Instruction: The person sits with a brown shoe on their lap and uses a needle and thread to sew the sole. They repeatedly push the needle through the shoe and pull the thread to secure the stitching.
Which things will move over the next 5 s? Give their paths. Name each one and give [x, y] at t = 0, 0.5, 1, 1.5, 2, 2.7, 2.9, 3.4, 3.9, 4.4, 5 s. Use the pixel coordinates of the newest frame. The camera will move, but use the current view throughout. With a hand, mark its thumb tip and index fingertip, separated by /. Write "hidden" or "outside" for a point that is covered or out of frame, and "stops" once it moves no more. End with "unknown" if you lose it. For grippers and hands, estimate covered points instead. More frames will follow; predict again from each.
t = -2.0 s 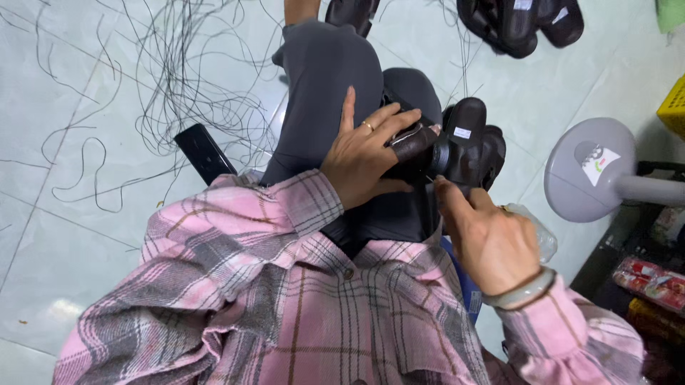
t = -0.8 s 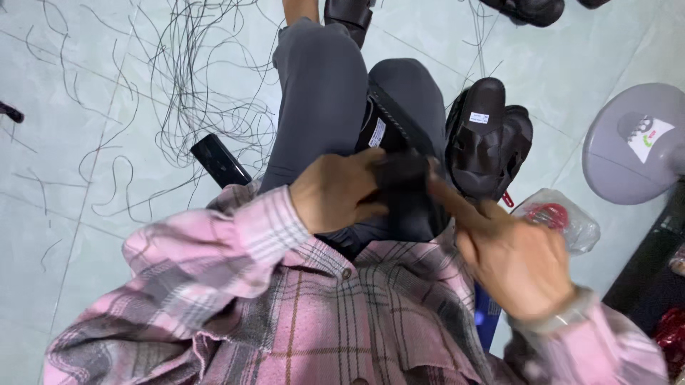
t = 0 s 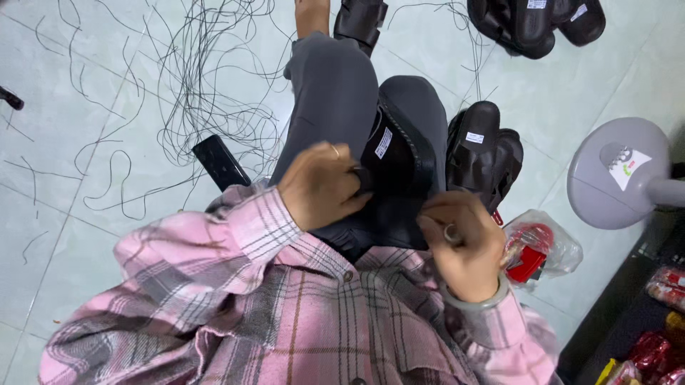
sewing awl with hooked needle: [449, 231] [467, 225] [484, 219] [527, 226] [427, 193] [428, 188] [421, 203] [430, 211] [532, 296] [445, 250] [641, 233]
black stitching thread: [401, 209] [534, 196] [494, 200] [445, 205] [317, 148] hidden hidden hidden [477, 248] [394, 215] hidden
left hand: [373, 202]/[343, 192] [348, 190]/[327, 188] [299, 2]/[315, 29] [419, 214]/[382, 198] [233, 176]/[219, 167] [411, 199]/[426, 142] [377, 192]/[379, 182] [392, 207]/[384, 194] [407, 196]/[397, 186] [370, 208]/[341, 199] [319, 212]/[293, 213]
right hand: [418, 215]/[424, 215] [641, 223]/[660, 202] [453, 210]/[455, 219] [497, 203]/[491, 209] [453, 225]/[436, 186] [434, 209]/[442, 198] [423, 229]/[433, 221] [426, 222]/[435, 187] [517, 307]/[508, 261] [417, 235]/[432, 229] [610, 224]/[622, 203]

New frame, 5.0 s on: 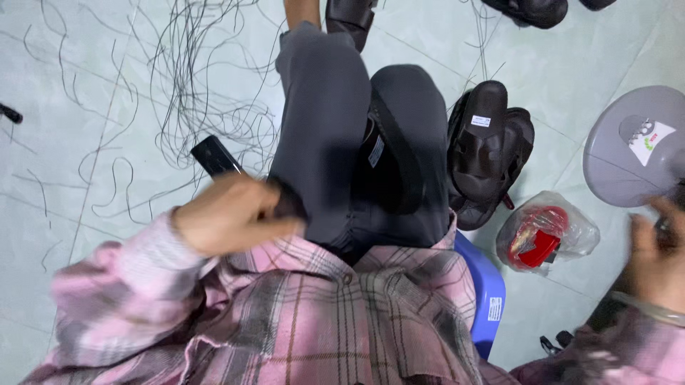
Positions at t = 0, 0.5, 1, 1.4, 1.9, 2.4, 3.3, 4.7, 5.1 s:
sewing awl with hooked needle: [664, 227] [470, 254] [519, 212] [420, 207] [443, 211] [426, 222] [528, 280] [617, 229] [476, 250]
black stitching thread: hidden hidden hidden [296, 170] [291, 169] [284, 167] [471, 247] hidden [325, 154]
left hand: [308, 225]/[281, 226] outside [394, 203]/[381, 198] [187, 127]/[171, 109] [404, 216]/[389, 165] [368, 219]/[373, 215] [404, 212]/[415, 188] [305, 253]/[315, 253] outside/[295, 9]
right hand: [629, 216]/[642, 194] [508, 218]/[490, 245] [488, 217]/[497, 191] [448, 237]/[428, 197] [484, 234]/[433, 191] [433, 244]/[438, 227] [527, 295]/[502, 242] [588, 208]/[586, 191] [513, 219]/[485, 259]

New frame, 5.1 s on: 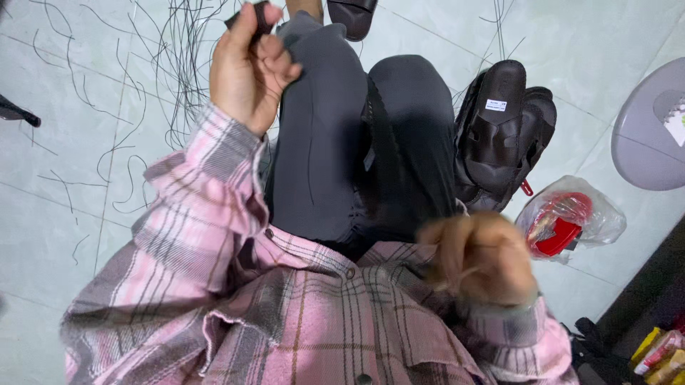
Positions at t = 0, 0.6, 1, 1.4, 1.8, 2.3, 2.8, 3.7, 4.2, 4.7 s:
brown sandal: [383, 155] [383, 155] [383, 155] [392, 143] [389, 167] [388, 151] [403, 153] [392, 162] stops
sewing awl with hooked needle: [466, 273] [450, 234] [415, 222] [429, 214] [420, 223] [414, 218] [451, 223] [505, 274] [480, 246] [457, 233]
black stitching thread: [310, 171] [299, 176] [293, 179] [287, 181] [283, 185] [387, 206] [290, 197] [346, 157] [315, 148] [392, 221]
left hand: [247, 8]/[277, 16] [152, 110]/[173, 101] [344, 218]/[315, 193] [414, 227]/[394, 176] [389, 212]/[356, 217] [392, 230]/[374, 243] [409, 220]/[406, 197] [329, 144]/[319, 122] [380, 255]/[398, 241] [328, 127]/[329, 161]
right hand: [503, 245]/[478, 279] [456, 257]/[440, 220] [453, 251]/[421, 211] [471, 256]/[432, 210] [429, 247]/[442, 233] [430, 235]/[416, 203] [465, 244]/[438, 191] [469, 276]/[476, 255] [490, 257]/[480, 212] [434, 236]/[434, 200]

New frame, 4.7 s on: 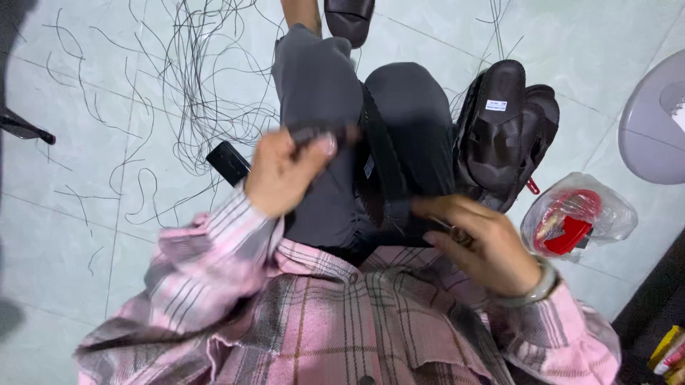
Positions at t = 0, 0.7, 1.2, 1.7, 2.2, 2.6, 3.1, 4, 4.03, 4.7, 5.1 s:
brown sandal: [383, 160] [383, 160] [373, 157] [389, 139] [383, 141] [380, 133] [384, 130] [388, 139] stops
sewing awl with hooked needle: [456, 232] [538, 218] [414, 190] [431, 174] [416, 236] [415, 228] [413, 226] [413, 223] [414, 225] [414, 229] [410, 224]
left hand: [319, 133]/[323, 166] [411, 242]/[376, 229] [152, 162]/[135, 145] [203, 181]/[210, 180] [400, 244]/[377, 196] [401, 236]/[379, 192] [401, 233]/[384, 192] [378, 244]/[369, 230] [376, 267]/[364, 258] [384, 223]/[379, 196] [391, 229]/[391, 165]
right hand: [433, 236]/[431, 200] [496, 189]/[471, 175] [402, 190]/[403, 142] [403, 175]/[415, 131] [438, 269]/[424, 226] [438, 264]/[425, 223] [437, 263]/[423, 218] [425, 246]/[425, 232] [428, 243]/[428, 239] [424, 240]/[414, 208] [422, 236]/[414, 207]

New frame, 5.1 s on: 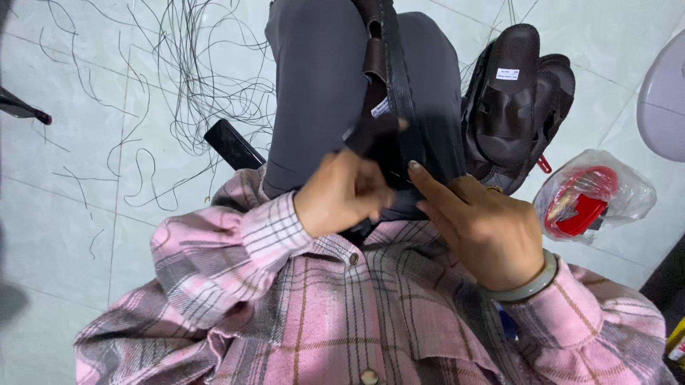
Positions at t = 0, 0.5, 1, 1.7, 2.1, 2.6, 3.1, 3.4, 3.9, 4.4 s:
sewing awl with hooked needle: [412, 187] [533, 241] [488, 237] [471, 243] [496, 211] [494, 224] [425, 194] [414, 192] [438, 196] [428, 189]
black stitching thread: hidden [475, 215] hidden hidden hidden hidden [285, 138] hidden hidden hidden
left hand: [391, 194]/[391, 121] [398, 186]/[403, 163] [329, 136]/[309, 104] [368, 245]/[377, 208] [331, 192]/[343, 195] outside/[247, 19] [169, 95]/[162, 93] [332, 171]/[328, 137] [406, 207]/[384, 161] [373, 243]/[349, 247]
right hand: [425, 201]/[416, 167] [531, 266]/[511, 213] [474, 255]/[474, 226] [461, 237]/[470, 177] [508, 201]/[501, 155] [486, 200]/[489, 230] [441, 232]/[431, 181] [438, 226]/[418, 180] [478, 216]/[430, 173] [423, 205]/[451, 181]

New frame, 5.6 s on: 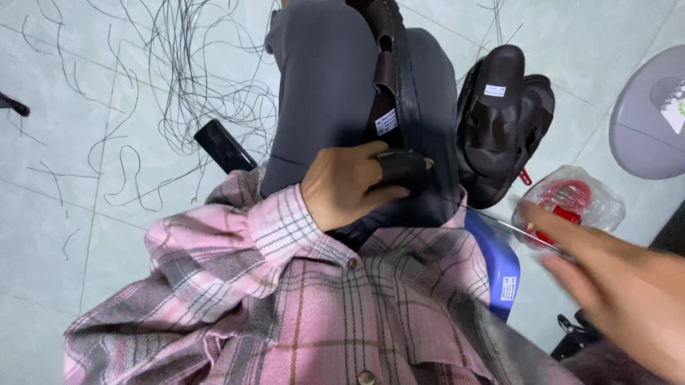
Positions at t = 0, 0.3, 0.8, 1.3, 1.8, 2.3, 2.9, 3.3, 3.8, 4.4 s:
sewing awl with hooked needle: [544, 244] [517, 258] [444, 247] [451, 249] [678, 191] [512, 193] [562, 170] [407, 111] [429, 147] [420, 211]
black stitching thread: [471, 211] [439, 208] [393, 204] [420, 189] [559, 156] hidden hidden hidden hidden hidden
left hand: [405, 188]/[421, 160] [329, 116]/[323, 97] [389, 236]/[358, 229] [395, 203]/[355, 203] [351, 187]/[307, 193] [266, 17]/[281, 28] [392, 211]/[378, 192] [34, 94]/[16, 92] [385, 227]/[365, 221] [346, 202]/[337, 190]
right hand: [531, 263]/[508, 204] [514, 252]/[491, 259] [434, 201]/[415, 190] [442, 206]/[412, 179] [629, 168]/[648, 137] [466, 196]/[476, 200] [512, 149]/[508, 142] [395, 122]/[412, 55] [411, 132]/[434, 78] [437, 234]/[420, 197]

